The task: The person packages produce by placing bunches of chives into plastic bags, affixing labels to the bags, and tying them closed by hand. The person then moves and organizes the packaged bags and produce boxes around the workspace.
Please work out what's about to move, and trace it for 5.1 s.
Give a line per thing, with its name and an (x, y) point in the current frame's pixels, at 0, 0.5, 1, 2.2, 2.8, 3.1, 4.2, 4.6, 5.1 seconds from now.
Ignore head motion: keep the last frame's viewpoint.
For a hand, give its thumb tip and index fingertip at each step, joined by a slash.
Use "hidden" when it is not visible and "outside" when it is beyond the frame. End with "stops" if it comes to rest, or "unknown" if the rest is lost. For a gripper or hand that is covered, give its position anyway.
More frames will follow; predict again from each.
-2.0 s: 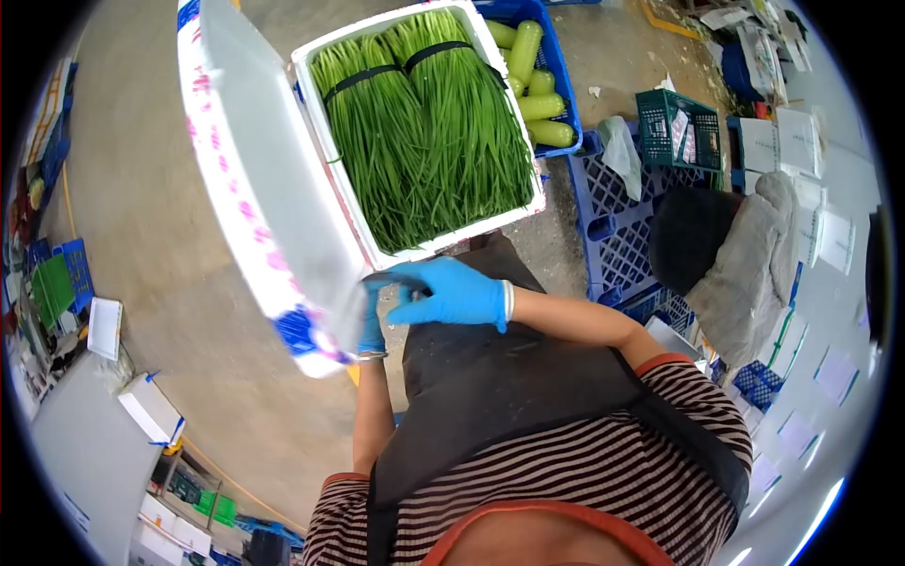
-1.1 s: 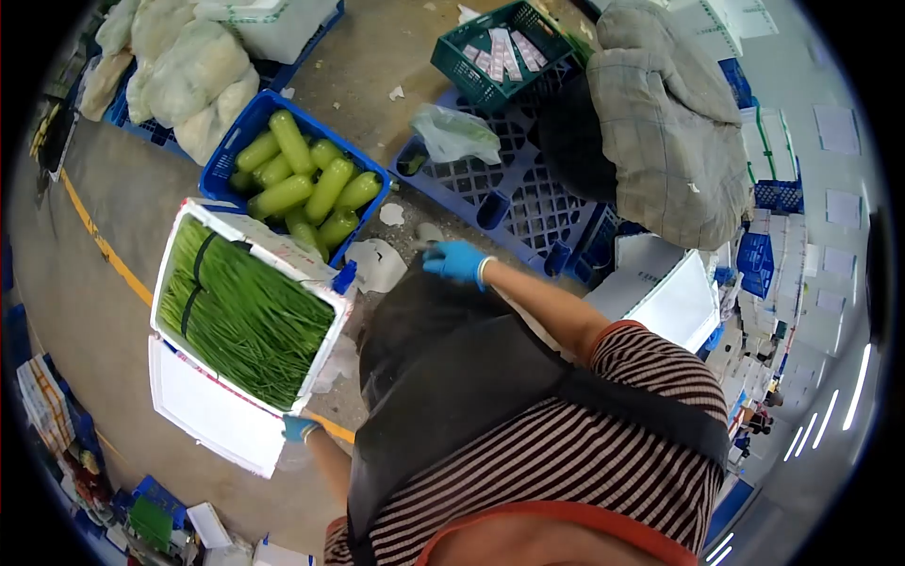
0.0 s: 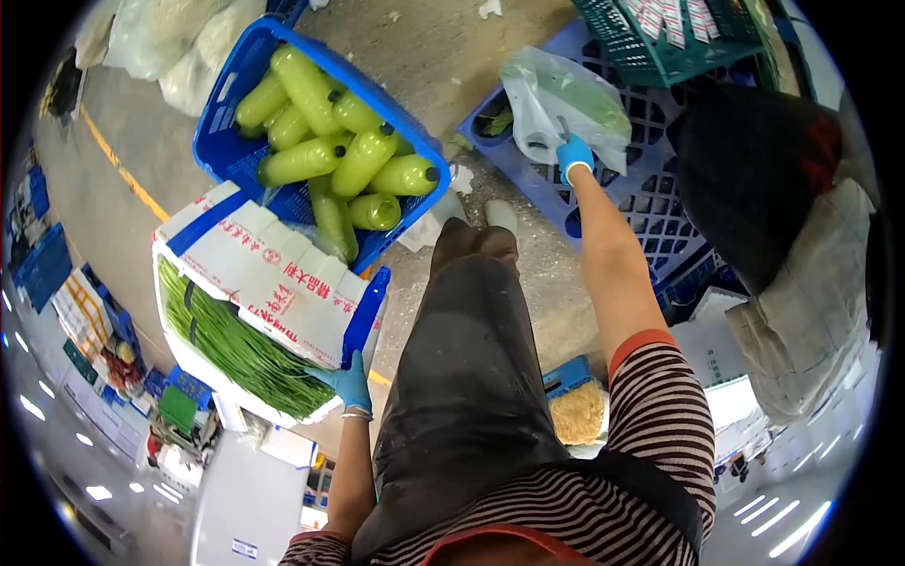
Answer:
curved knife with wooden handle: (566, 133) (626, 218) (409, 445) hidden hidden hidden hidden hidden hidden
translucent plastic bag with greens: (563, 108) (552, 170) (402, 279) outside hidden outside hidden hidden hidden
left hand: (353, 352)/(303, 363) (350, 363)/(304, 369) (375, 442)/(335, 403) unknown
right hand: (549, 146)/(569, 130) (611, 206)/(608, 208) (411, 476)/(408, 436) unknown

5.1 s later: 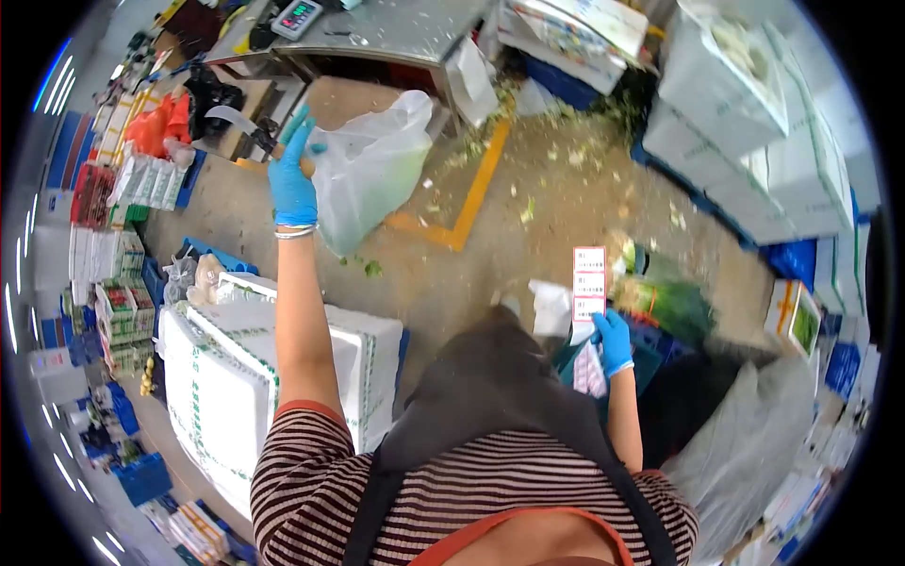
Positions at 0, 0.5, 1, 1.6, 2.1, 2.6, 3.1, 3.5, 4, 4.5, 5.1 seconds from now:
curved knife with wooden handle: (262, 137) (343, 149) (302, 127) (363, 62) (384, 68) (417, 168) (537, 404) (532, 487) (561, 512) outside hidden
translucent plastic bag with greens: (368, 170) (371, 136) (369, 136) (366, 141) (366, 141) (366, 141) (366, 141) hidden hidden hidden hidden
strip of red-bordered labels: (588, 287) (518, 122) (464, 46) (389, 33) (389, 33) (389, 33) hidden hidden hidden hidden hidden
left hand: (303, 132)/(308, 113) (357, 149)/(359, 144) (314, 121)/(309, 121) (379, 49)/(375, 58) (396, 54)/(392, 62) (429, 141)/(419, 156) (530, 392)/(514, 382) (519, 485)/(511, 484) (557, 512)/(554, 517) outside outside
right hand: (596, 315)/(593, 318) (531, 123)/(531, 128) (462, 14)/(462, 17) outside outside (409, 121)/(391, 132) (428, 291)/(424, 305) (378, 446)/(379, 452) (420, 518)/(422, 518) (408, 536)/(410, 530) (382, 556)/(378, 553)

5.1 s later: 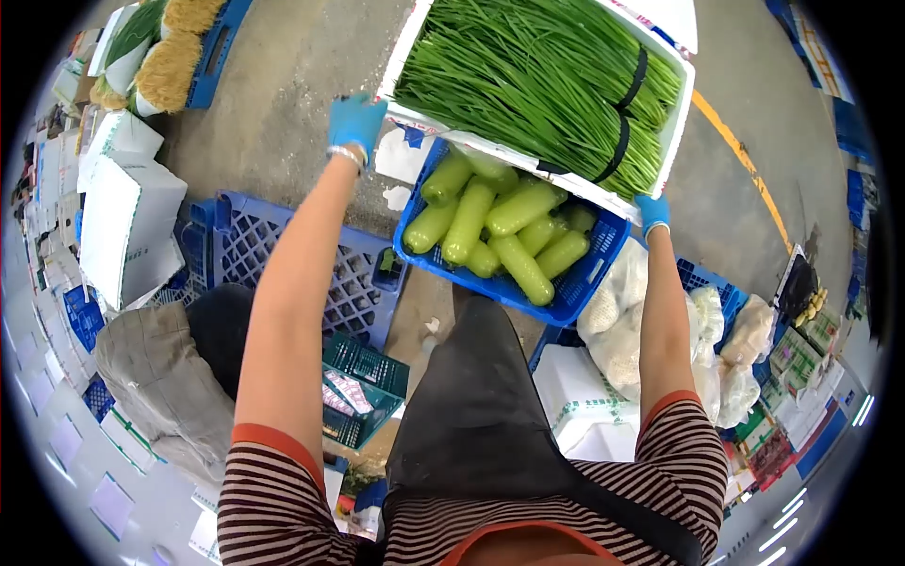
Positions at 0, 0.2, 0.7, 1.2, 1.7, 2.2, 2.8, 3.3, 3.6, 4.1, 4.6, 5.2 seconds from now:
white foam box of chives: (534, 92) (535, 111) (533, 125) (487, 187) (411, 274) (412, 281) (386, 285) (366, 278) (311, 291) (303, 300) (308, 319) (308, 319)
white foam box lid: (665, 20) (665, 20) (606, 43) (519, 88) (416, 159) (369, 152) (353, 139) (354, 151) (286, 194) (326, 185) (333, 188) (333, 188)
curved knife with wooden handle: hidden hidden hidden hidden hidden hidden (308, 359) (288, 323) (235, 337) hidden hidden (448, 472)
large chive bundle with black band: (523, 116) (525, 124) (521, 136) (459, 207) (406, 324) (412, 332) (374, 336) (352, 326) (305, 336) (287, 325) (288, 342) (303, 341)
left hand: (381, 104)/(369, 104) (404, 100)/(385, 96) (394, 91)/(386, 89) (335, 147)/(329, 142) (305, 341)/(294, 335) (328, 356)/(322, 356) (329, 355)/(323, 347) (300, 325)/(301, 319) (248, 335)/(247, 327) (278, 360)/(275, 349) (384, 420)/(384, 412) (455, 467)/(450, 459)
right hand: (637, 193)/(642, 188) (634, 190)/(641, 190) (640, 191)/(641, 194) (558, 287)/(563, 285) (518, 348)/(531, 338) (553, 249)/(566, 231) (541, 204)/(545, 193) (510, 244)/(522, 229) (422, 295)/(436, 283) (394, 317)/(404, 312) (401, 367)/(407, 360) (352, 358)/(337, 346)

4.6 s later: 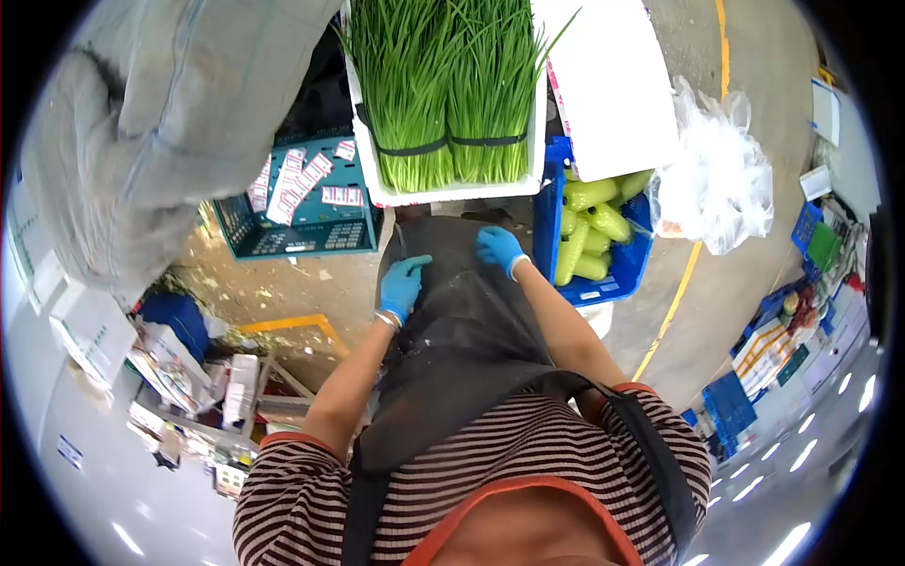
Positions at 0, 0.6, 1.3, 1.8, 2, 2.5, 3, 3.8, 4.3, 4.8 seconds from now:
curved knife with wooden handle: hidden (431, 367) (347, 421) (306, 445) hidden hidden hidden (215, 446) (241, 453) (238, 448)
large chive bundle with black band: (400, 88) (399, 102) (405, 322) (300, 463) (277, 489) (244, 469) (208, 442) (203, 451) (216, 464) (218, 461)
left hand: (418, 268)/(427, 260) (448, 369)/(447, 357) (399, 407)/(394, 396) (314, 461)/(306, 453) (280, 479)/(268, 474) (251, 482)/(238, 474) (234, 493)/(225, 483) (217, 457)/(218, 450) (232, 456)/(236, 460) (239, 457)/(238, 456)
right hand: (481, 233)/(477, 230) (416, 171)/(413, 145) (395, 315)/(412, 322) (276, 477)/(283, 483) (259, 514)/(262, 514) (215, 467)/(219, 457) (185, 398)/(189, 387) (210, 461)/(211, 453) (220, 478)/(221, 477) (217, 460)/(214, 453)

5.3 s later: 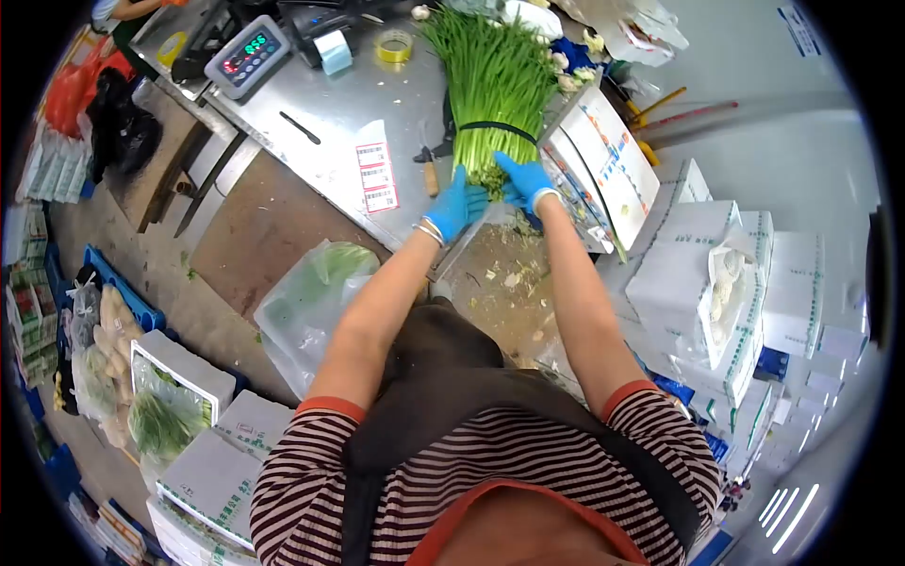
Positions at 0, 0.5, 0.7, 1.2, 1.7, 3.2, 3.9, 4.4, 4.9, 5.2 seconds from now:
translucent plastic bag with greens: (314, 304) (314, 304) (314, 304) (314, 304) (314, 304) (292, 311) (289, 317) (282, 332) (276, 328) (268, 339)
loose handful of chives: hidden (493, 170) (493, 204) (505, 216) (514, 260) (296, 327) (306, 317) (304, 321) (315, 308) (313, 309)
left hand: (461, 168)/(488, 190) (448, 158)/(483, 172) (461, 178)/(491, 186) (520, 242)/(515, 233) (496, 340)/(457, 303) (250, 365)/(247, 354) (269, 348)/(249, 339) (287, 372)/(261, 379) (263, 359)/(267, 356) (268, 356)/(270, 349)
right hand: (497, 157)/(504, 178) (500, 195)/(512, 198) (496, 253)/(509, 247) (548, 223)/(526, 219) (511, 282)/(481, 270) (304, 309)/(289, 299) (351, 328)/(335, 319) (348, 332)/(337, 327) (341, 277)/(341, 271) (338, 288)/(337, 283)

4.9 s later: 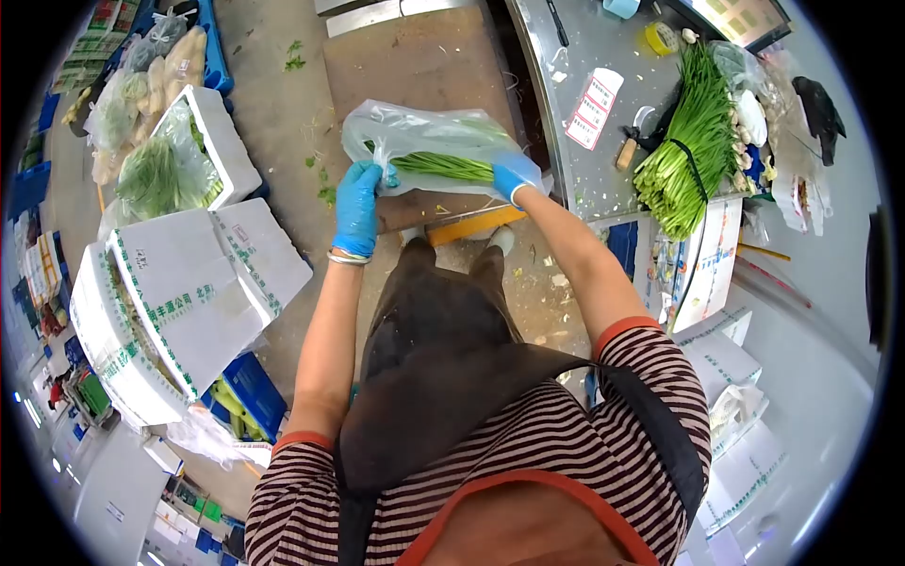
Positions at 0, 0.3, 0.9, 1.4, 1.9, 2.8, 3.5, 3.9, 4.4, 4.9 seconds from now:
translucent plastic bag with greens: (436, 149) (423, 150) (447, 159) (452, 171) (430, 149) (429, 146) (434, 161) (417, 163) (403, 193) (415, 171)
loose handful of chives: (445, 167) (449, 166) (461, 172) (462, 178) (437, 162) (444, 157) (452, 170) (421, 162) (414, 199) hidden
small bunch of chives: hidden (472, 166) (649, 189) (746, 160) (714, 128) hidden hidden hidden hidden hidden
thin bunch of chives: hidden hidden hidden hidden (450, 163) (599, 126) (709, 129) hidden hidden hidden
left hand: (378, 169)/(386, 169) (395, 169)/(402, 164) (393, 165)/(396, 161) (380, 185)/(374, 176) (423, 147)/(404, 147) (403, 167)/(384, 161) (439, 165)/(388, 150) (332, 157)/(352, 159) (372, 222)/(386, 200) (417, 190)/(412, 148)
right hand: (492, 160)/(491, 156) (487, 167)/(487, 162) (717, 266)/(709, 255) (711, 202)/(721, 201) (467, 171)/(460, 162) (676, 201)/(664, 200) (660, 164)/(674, 147) (526, 154)/(527, 135) (474, 195)/(461, 187) (420, 204)/(428, 193)

